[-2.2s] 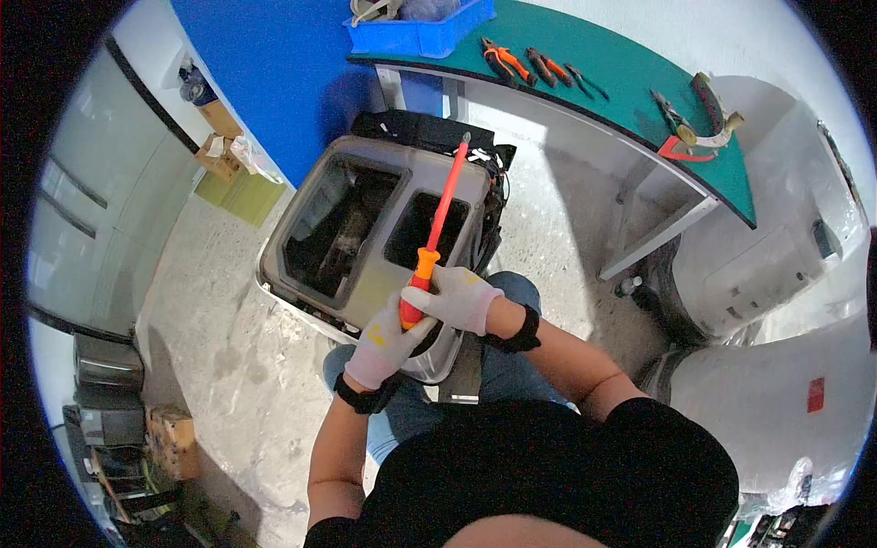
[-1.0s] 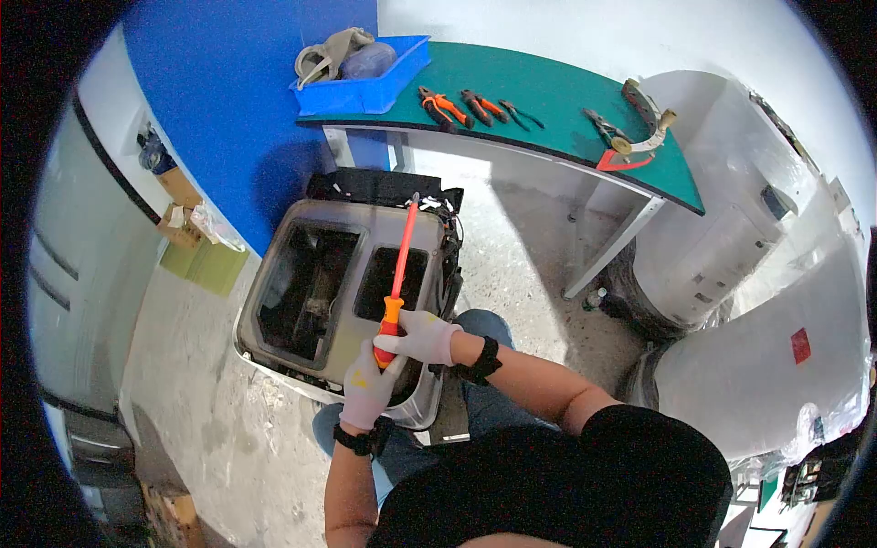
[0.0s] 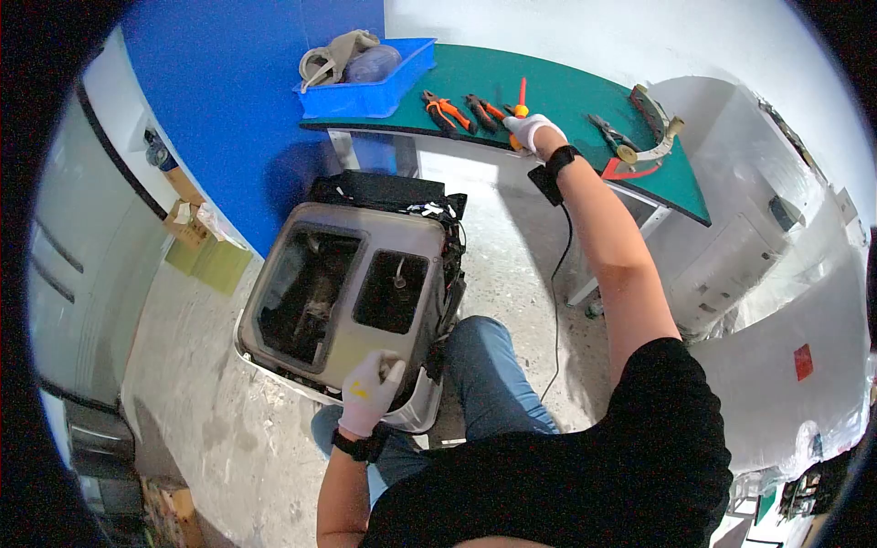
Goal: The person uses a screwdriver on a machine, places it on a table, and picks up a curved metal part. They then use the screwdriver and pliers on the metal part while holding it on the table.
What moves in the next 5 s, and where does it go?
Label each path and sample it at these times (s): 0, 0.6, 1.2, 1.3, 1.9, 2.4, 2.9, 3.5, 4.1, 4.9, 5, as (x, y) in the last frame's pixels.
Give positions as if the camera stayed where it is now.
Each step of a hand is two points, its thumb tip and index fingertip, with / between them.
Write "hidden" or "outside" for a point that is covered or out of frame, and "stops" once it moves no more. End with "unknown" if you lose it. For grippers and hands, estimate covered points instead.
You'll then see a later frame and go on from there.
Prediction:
right hand: (503, 119)/(520, 135) (509, 116)/(522, 115) (483, 127)/(486, 122) (483, 137)/(483, 131) (482, 128)/(481, 117) (483, 128)/(489, 124) (492, 137)/(493, 129) (492, 136)/(493, 131) (495, 132)/(494, 126) (545, 125)/(552, 110) (576, 134)/(585, 114)

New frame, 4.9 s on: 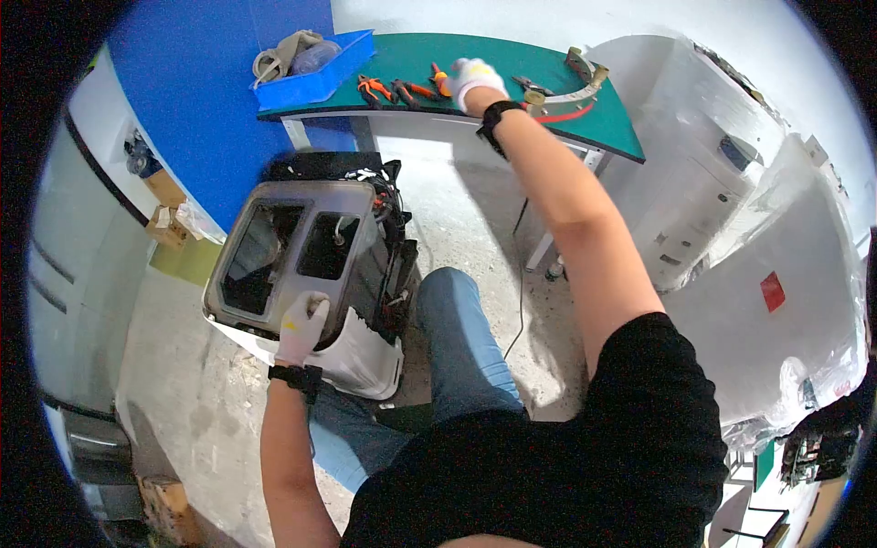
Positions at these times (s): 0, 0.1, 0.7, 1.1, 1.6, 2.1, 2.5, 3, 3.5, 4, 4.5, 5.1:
left hand: (324, 305)/(322, 301) (324, 304)/(322, 299) (334, 306)/(324, 300) (341, 318)/(323, 300) (333, 334)/(319, 308) (314, 345)/(314, 310) (324, 344)/(316, 306) (329, 337)/(319, 298) (327, 334)/(313, 299) (319, 400)/(306, 350) (328, 377)/(347, 340) (216, 246)/(214, 219)
right hand: (446, 82)/(456, 70) (475, 85)/(487, 69) (530, 116)/(551, 104) (540, 127)/(542, 107) (555, 135)/(558, 115) (559, 147)/(559, 123) (563, 139)/(555, 116) (567, 116)/(557, 112) (577, 135)/(576, 129) (575, 132)/(565, 116) stops

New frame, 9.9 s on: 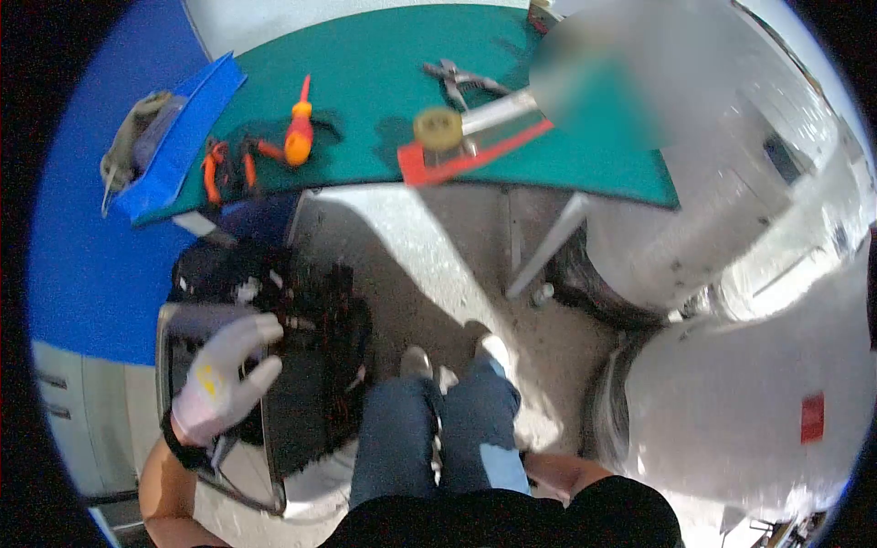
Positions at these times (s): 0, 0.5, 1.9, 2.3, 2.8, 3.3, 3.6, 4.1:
curved metal squeegee with red strip: (518, 110) (518, 110) (518, 110) (518, 110) (542, 92) (549, 83) (538, 87) (540, 97)
left hand: (273, 369)/(273, 335) (301, 250)/(305, 233) (160, 211)/(165, 110) (417, 180)/(399, 97) (423, 162)/(420, 108) (410, 136)/(398, 88) (400, 126)/(380, 88) (391, 110)/(367, 89)
right hand: (490, 426)/(489, 427) (503, 377)/(501, 383) (701, 288)/(683, 255) (623, 177)/(622, 165) (567, 135)/(580, 138) (603, 111)/(610, 110) (573, 48)/(589, 33) (585, 55)/(596, 52)

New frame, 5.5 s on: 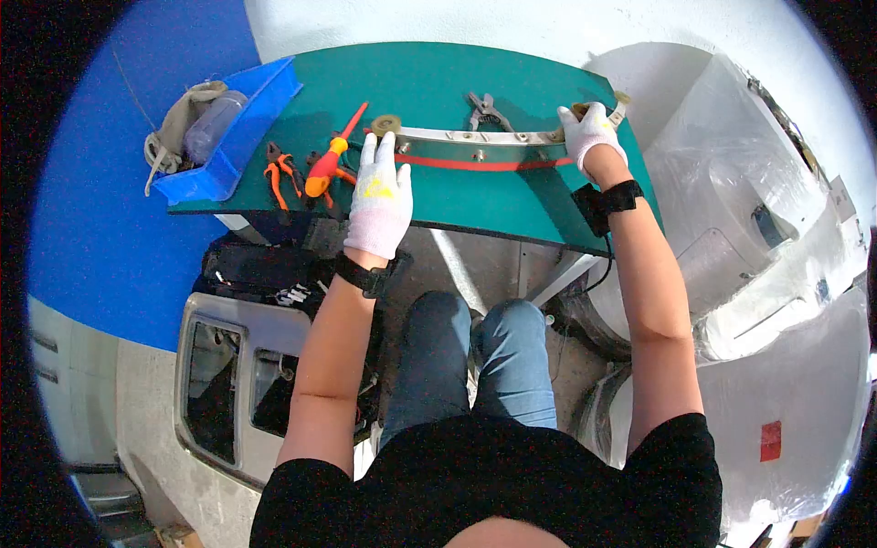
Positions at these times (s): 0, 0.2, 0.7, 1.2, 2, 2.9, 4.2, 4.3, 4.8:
red and yellow screwdriver: (338, 147) (338, 147) (338, 147) (334, 143) (382, 130) (585, 244) (569, 261) (574, 257) (576, 254)
left hand: (403, 165)/(388, 134) (403, 170)/(390, 138) (370, 170)/(357, 141) (336, 173)/(313, 157) (384, 179)/(392, 165) (509, 227)/(517, 207) (527, 146)/(539, 139) (529, 147)/(539, 139) (552, 171)/(531, 136)
right hand: (559, 110)/(585, 115) (560, 112)/(584, 115) (566, 150)/(590, 126) (555, 219)/(566, 202) (547, 233)/(558, 212) (579, 257)/(579, 243) (588, 282)/(587, 259) (599, 274)/(582, 265) (611, 266)/(586, 271)

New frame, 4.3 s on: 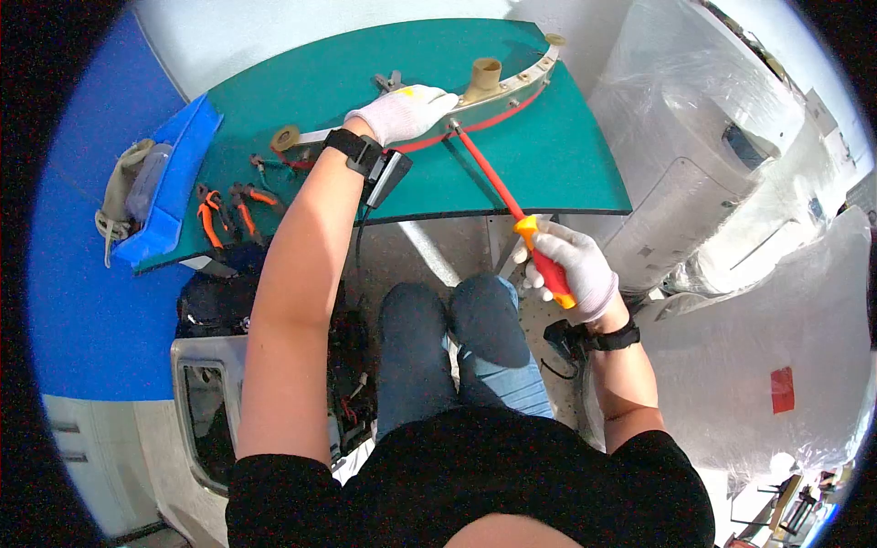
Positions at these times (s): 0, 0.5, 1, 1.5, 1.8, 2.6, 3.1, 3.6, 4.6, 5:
red and yellow screwdriver: (522, 219) (526, 223) (530, 220) (537, 216) (535, 215) (536, 215) (528, 217) (527, 218) (531, 218) (541, 214)
left hand: (440, 114)/(452, 103) (468, 134)/(444, 103) (467, 107)/(443, 100) (463, 90)/(446, 97) (459, 90)/(444, 96) (453, 90)/(439, 103) (451, 103)/(447, 104) (437, 115)/(449, 100) (451, 116)/(451, 102) (467, 128)/(450, 106)
right hand: (538, 236)/(520, 229) (554, 223)/(528, 234) (540, 258)/(553, 223) (576, 231)/(560, 249) (550, 246)/(556, 225) (567, 246)/(548, 212) (546, 257)/(549, 216) (557, 248)/(542, 231) (535, 260)/(548, 232) (546, 257)/(568, 226)

